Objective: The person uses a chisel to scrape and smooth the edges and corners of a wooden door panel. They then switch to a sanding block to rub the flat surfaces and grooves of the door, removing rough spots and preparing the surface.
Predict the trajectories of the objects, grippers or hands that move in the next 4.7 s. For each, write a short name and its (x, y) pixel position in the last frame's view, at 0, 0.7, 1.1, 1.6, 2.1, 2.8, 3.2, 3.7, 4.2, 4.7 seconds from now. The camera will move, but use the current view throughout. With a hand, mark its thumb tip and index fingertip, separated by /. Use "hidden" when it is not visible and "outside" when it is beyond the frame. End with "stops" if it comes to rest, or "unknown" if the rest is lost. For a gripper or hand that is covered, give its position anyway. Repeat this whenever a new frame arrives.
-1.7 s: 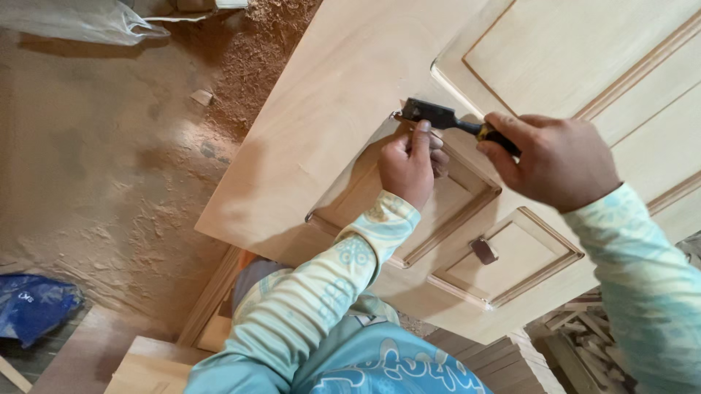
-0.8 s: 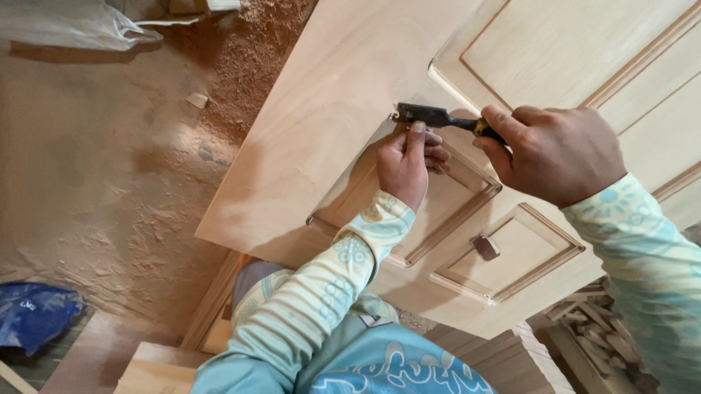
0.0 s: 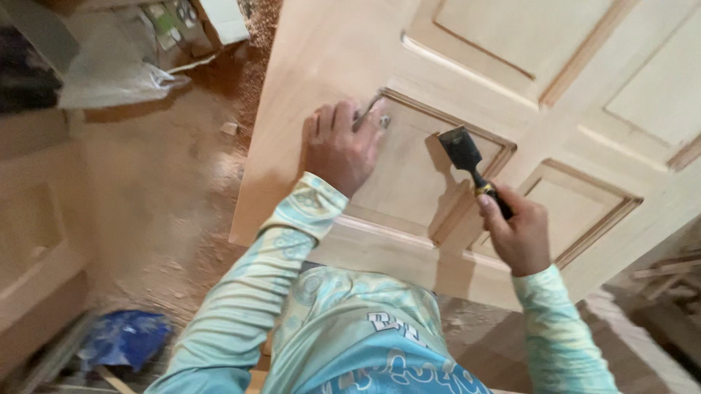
wide chisel with black and yellow handle: (479, 181) (473, 165) (455, 80) (464, 72) (474, 60) (455, 67) (461, 66) (454, 107) (415, 110) (423, 85)
small folded piece of sandpaper: (367, 111) (388, 50) hidden hidden hidden hidden hidden hidden hidden hidden
left hand: (378, 132)/(378, 109) (381, 58)/(374, 56) outside outside outside outside outside outside outside outside
right hand: (482, 198)/(482, 187) (474, 180)/(477, 166) (459, 103)/(469, 78) (467, 90)/(478, 67) (475, 80)/(485, 54) (455, 88)/(470, 58) (457, 89)/(474, 60) (444, 130)/(465, 101) (402, 142)/(425, 109) (406, 120)/(434, 87)

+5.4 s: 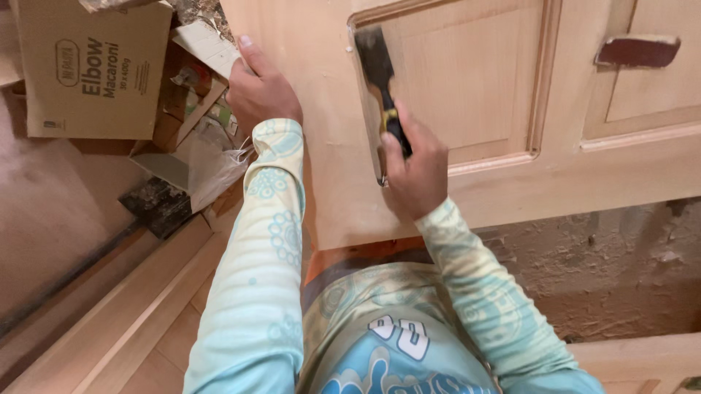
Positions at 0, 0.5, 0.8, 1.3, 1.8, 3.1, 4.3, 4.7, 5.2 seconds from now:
wide chisel with black and yellow handle: (389, 107) (403, 133) (407, 140) (426, 134) (409, 118) (406, 99) (432, 51) (435, 46) outside
left hand: (244, 39)/(266, 67) (246, 39)/(262, 61) (250, 42)/(262, 64) (252, 43)/(266, 65) (242, 47)/(259, 72) (228, 39)/(247, 62) (250, 45)/(262, 65) (252, 39)/(265, 62) (262, 35)/(275, 62)
right hand: (391, 141)/(399, 107) (390, 143)/(399, 107) (390, 147)/(401, 113) (388, 139)/(396, 105) (384, 146)/(391, 113) (372, 151)/(371, 124) (375, 143)/(372, 114) (406, 129)/(408, 104) outside

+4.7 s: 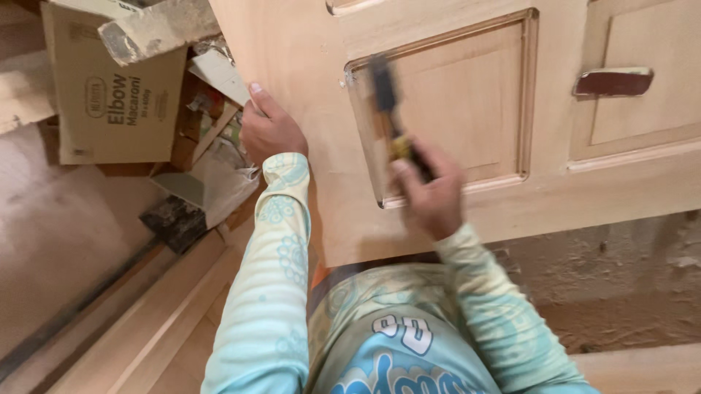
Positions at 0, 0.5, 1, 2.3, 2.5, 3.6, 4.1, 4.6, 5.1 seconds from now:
wide chisel with black and yellow handle: (398, 134) outside outside stops
flat reddish-brown sanding block: (613, 83) (613, 83) (408, 123) (348, 71) (335, 63) (351, 67) (347, 82) (347, 49) (345, 60)
left hand: (254, 83)/(267, 100) (263, 78)/(276, 100) (277, 79)/(286, 95) (270, 65)/(280, 81) (269, 65)/(276, 78) (284, 67)/(290, 88) (279, 68)/(288, 89) (281, 67)/(289, 88) (275, 64)/(284, 83)
right hand: (400, 158)/(401, 134) outside (425, 122)/(421, 104) (371, 73)/(376, 75) (365, 63)/(374, 79) (372, 70)/(380, 84) (369, 71)/(376, 85) (370, 63)/(378, 76) (370, 66)/(377, 78)

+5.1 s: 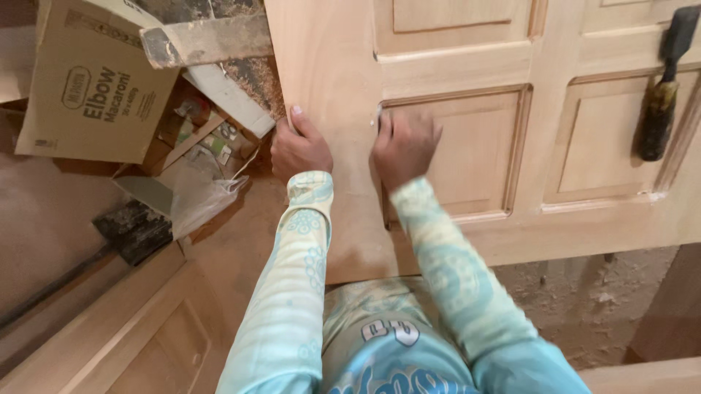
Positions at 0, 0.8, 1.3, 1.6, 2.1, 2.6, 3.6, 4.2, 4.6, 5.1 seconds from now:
flat reddish-brown sanding block: (382, 114) (385, 126) (379, 110) (383, 105) (389, 113) (389, 127) (449, 128) (537, 119) (535, 103) (521, 127)
left hand: (295, 102)/(294, 118) (293, 107)/(294, 123) (292, 108)/(295, 123) (300, 107)/(302, 127) (305, 105)/(302, 126) (299, 110)/(297, 132) (301, 110)/(301, 132) (309, 97)/(306, 120) (308, 105)/(308, 128) (297, 96)/(299, 123)
right hand: (384, 115)/(388, 126) (386, 114)/(389, 124) (381, 116)/(389, 128) (384, 107)/(392, 113) (387, 114)/(394, 103) (385, 120)/(390, 113) (435, 123)/(442, 119) (528, 121)/(539, 136) (524, 113)/(535, 128) (513, 102)/(521, 116)

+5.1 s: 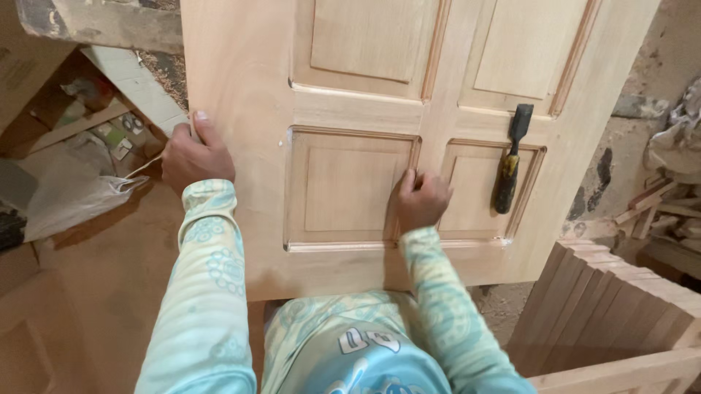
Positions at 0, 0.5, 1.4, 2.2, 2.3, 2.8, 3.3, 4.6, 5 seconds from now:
flat reddish-brown sanding block: (416, 178) (415, 142) (381, 136) (429, 193) (452, 189) (511, 162) (514, 163) (492, 146) (496, 143)
small folded piece of sandpaper: hidden hidden hidden (407, 209) (425, 199) (449, 162) (442, 130) (444, 137) (440, 160)
left hand: (200, 112)/(201, 139) (189, 111)/(191, 140) (188, 101)/(185, 126) (413, 214)/(415, 188) (437, 201)/(437, 184) (453, 178)/(453, 152) (447, 154)/(439, 134) (446, 151)/(445, 131) (444, 173)/(442, 152)
right hand: (412, 156)/(417, 169) (405, 153)/(409, 164) (368, 130)/(385, 120) (422, 191)/(417, 198) (453, 194)/(443, 194) (485, 166)/(512, 149) (492, 150)/(523, 132) (474, 151)/(497, 136) (476, 148)/(497, 132)

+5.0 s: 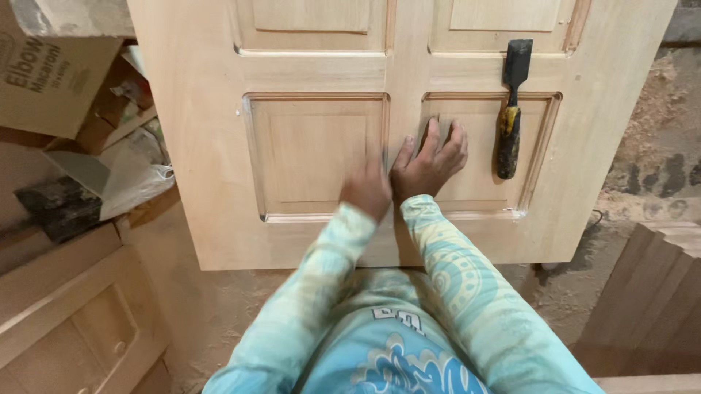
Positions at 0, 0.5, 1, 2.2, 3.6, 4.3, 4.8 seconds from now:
flat reddish-brown sanding block: (432, 131) (425, 117) hidden hidden hidden hidden hidden
small folded piece of sandpaper: (377, 150) (374, 179) (366, 197) (506, 160) (495, 145) (451, 150) (429, 149)
left hand: (383, 165)/(379, 142) (374, 188)/(374, 171) (363, 203)/(371, 190) outside outside outside outside
right hand: (410, 136)/(433, 119) (406, 128)/(427, 110) (405, 118)/(417, 108) (515, 192)/(516, 167) (493, 174)/(499, 150) (442, 190)/(447, 154) (414, 186)/(423, 159)

